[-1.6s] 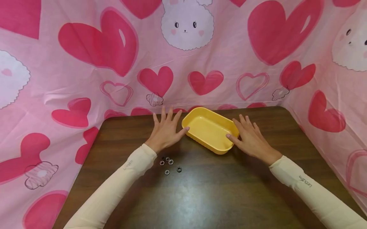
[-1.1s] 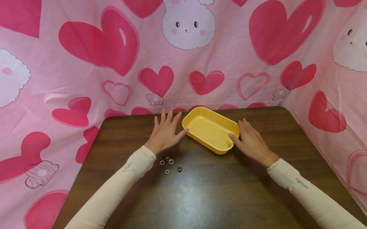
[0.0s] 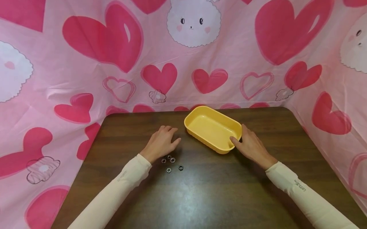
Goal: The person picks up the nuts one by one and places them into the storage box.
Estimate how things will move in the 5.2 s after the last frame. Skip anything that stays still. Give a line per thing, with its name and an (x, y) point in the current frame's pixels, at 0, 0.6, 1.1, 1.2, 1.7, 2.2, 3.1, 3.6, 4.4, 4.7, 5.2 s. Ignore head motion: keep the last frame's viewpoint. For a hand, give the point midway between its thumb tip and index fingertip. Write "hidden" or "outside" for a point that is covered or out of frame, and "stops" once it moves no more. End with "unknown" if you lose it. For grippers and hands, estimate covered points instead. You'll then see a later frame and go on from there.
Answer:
black hex nut: (165, 156) (165, 156) (165, 156) (165, 156) (165, 156) (165, 156) (170, 140) (185, 130) (197, 123) (201, 123) (204, 125)
left hand: (178, 135) (166, 147) (163, 155) (163, 156) (163, 158) (164, 158) (169, 142) (185, 132) (197, 124) (201, 124) (203, 126)

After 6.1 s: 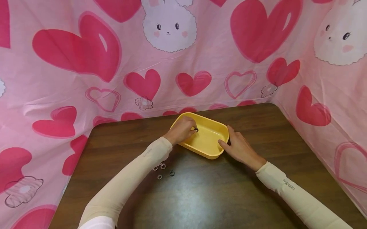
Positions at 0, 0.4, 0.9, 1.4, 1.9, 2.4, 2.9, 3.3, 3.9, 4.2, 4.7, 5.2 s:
black hex nut: (196, 130) (199, 132) (202, 134) stops
left hand: (196, 131) (200, 133) (203, 135) (204, 137) (201, 134) (191, 132) (181, 131) (178, 130) stops
right hand: (224, 134) (224, 134) (225, 134) (225, 135) (225, 134) (225, 135) (224, 134) (224, 135) (224, 133) (217, 136) (200, 151) (188, 162)

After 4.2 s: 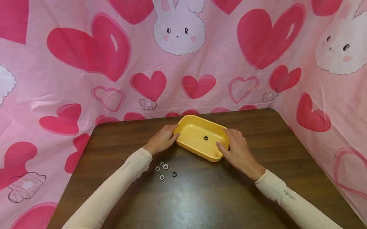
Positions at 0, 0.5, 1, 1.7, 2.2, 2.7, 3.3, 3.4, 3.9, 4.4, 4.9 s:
black hex nut: (174, 174) (174, 174) (174, 174) (174, 174) (174, 174) (174, 174) (174, 175) (176, 174) (182, 171) (185, 172) (188, 171)
right hand: (220, 138) (204, 152) (192, 162) (180, 175) (174, 178) (175, 178) (174, 178) (175, 177) (182, 174) (185, 175) (189, 175)

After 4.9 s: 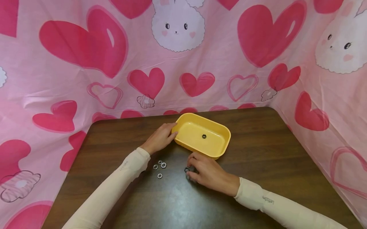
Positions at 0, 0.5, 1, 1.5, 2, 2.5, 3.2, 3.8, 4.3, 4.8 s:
black hex nut: (186, 170) (189, 164) (193, 155) (196, 148) (198, 143) (198, 140) (197, 139) (196, 138) (193, 139) (192, 139)
right hand: (187, 174) (190, 167) (194, 159) (197, 152) (198, 146) (199, 143) (197, 141) (196, 141) (194, 141) (192, 141)

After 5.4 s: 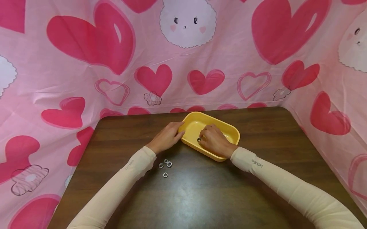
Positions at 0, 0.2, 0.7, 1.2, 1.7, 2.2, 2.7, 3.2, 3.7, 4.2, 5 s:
left hand: (184, 128) (184, 128) (184, 128) (184, 128) (184, 129) (184, 129) (184, 128) (182, 131) (176, 134) (171, 144) (165, 158)
right hand: (200, 141) (202, 141) (207, 141) (211, 144) (219, 143) (228, 140) (232, 140) stops

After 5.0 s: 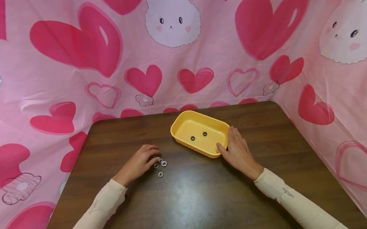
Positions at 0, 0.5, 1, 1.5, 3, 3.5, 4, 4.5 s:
silver hex nut: (161, 160) (161, 160) (161, 160) (160, 160) (160, 156) (163, 147) (170, 139) (177, 135)
left hand: (159, 158) (159, 161) (160, 162) (160, 163) (159, 160) (162, 150) (169, 143) (176, 136)

